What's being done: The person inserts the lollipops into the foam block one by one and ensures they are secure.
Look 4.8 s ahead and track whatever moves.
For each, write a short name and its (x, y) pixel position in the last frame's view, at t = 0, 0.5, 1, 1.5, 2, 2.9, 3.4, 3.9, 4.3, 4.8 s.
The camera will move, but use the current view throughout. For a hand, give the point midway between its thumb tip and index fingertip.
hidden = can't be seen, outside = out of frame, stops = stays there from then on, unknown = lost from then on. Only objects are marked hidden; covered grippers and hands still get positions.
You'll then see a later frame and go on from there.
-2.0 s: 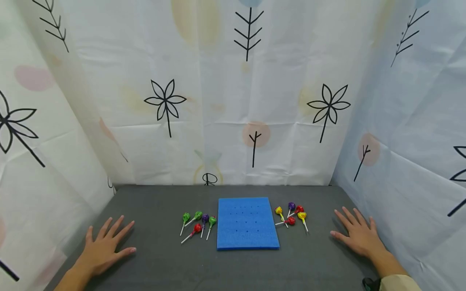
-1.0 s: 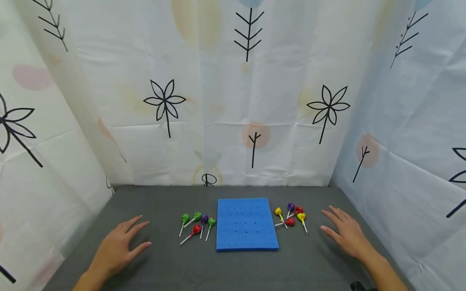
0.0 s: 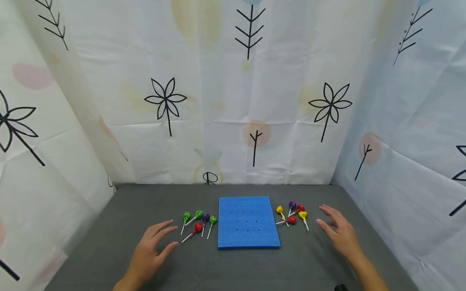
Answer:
red lollipop: (291, 221) (291, 221) (291, 221) (291, 221) (291, 221) (290, 220) (290, 220) (291, 220) (292, 218) (291, 207)
left hand: (175, 237) (190, 239) (207, 237) (217, 233) (222, 231) (221, 236) stops
right hand: (318, 215) (313, 218) (305, 217) (298, 217) (293, 217) (291, 219) (292, 220) (293, 219) (294, 218) (292, 207)

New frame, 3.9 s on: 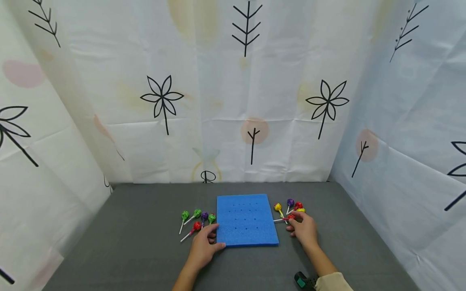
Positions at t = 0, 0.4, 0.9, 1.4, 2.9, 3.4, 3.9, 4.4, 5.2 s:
red lollipop: (289, 217) (291, 215) (289, 205) (287, 191) (266, 186) (260, 191) (258, 193) (255, 195) (251, 195)
right hand: (291, 217) (292, 215) (290, 205) (287, 191) (265, 185) (259, 190) (256, 192) (253, 195) (249, 195)

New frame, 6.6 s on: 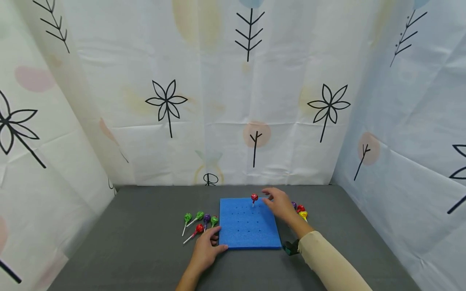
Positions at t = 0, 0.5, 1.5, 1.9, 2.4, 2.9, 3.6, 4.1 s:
right hand: (262, 197) (272, 199) (294, 201) (299, 207) (301, 212) (300, 213) (301, 213) (304, 210)

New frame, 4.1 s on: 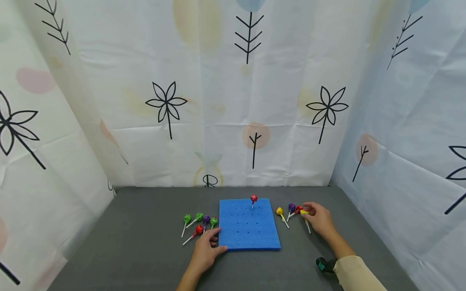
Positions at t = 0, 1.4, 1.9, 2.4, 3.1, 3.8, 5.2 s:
yellow lollipop: (304, 213) (291, 203) (280, 200) (270, 200) (263, 200) (263, 201) (259, 204)
right hand: (303, 211) (291, 201) (281, 199) (271, 199) (263, 200) (263, 201) (260, 203)

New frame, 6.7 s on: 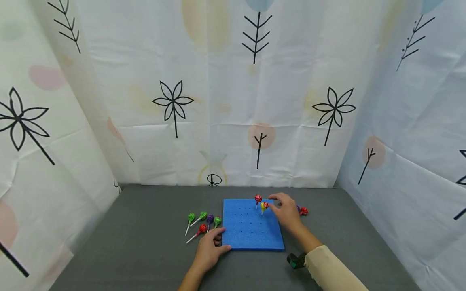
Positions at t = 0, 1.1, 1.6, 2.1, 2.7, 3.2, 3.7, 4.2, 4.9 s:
right hand: (268, 202) (283, 204) (292, 206) (298, 208) (301, 209) (301, 211) (302, 213) (303, 214) (300, 212)

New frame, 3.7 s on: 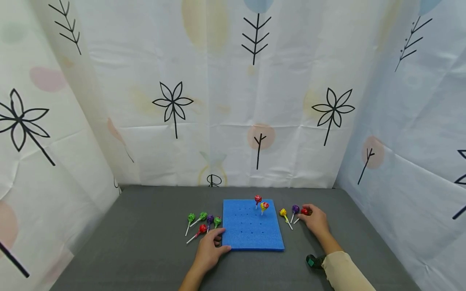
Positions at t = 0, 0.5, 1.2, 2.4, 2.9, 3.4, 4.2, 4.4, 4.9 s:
red lollipop: (304, 212) (304, 214) (301, 213) (288, 208) (284, 207) (278, 203) (267, 192) (264, 191) (260, 187)
right hand: (302, 213) (303, 214) (299, 213) (287, 207) (282, 205) (276, 202) (264, 192) (262, 190) (258, 185)

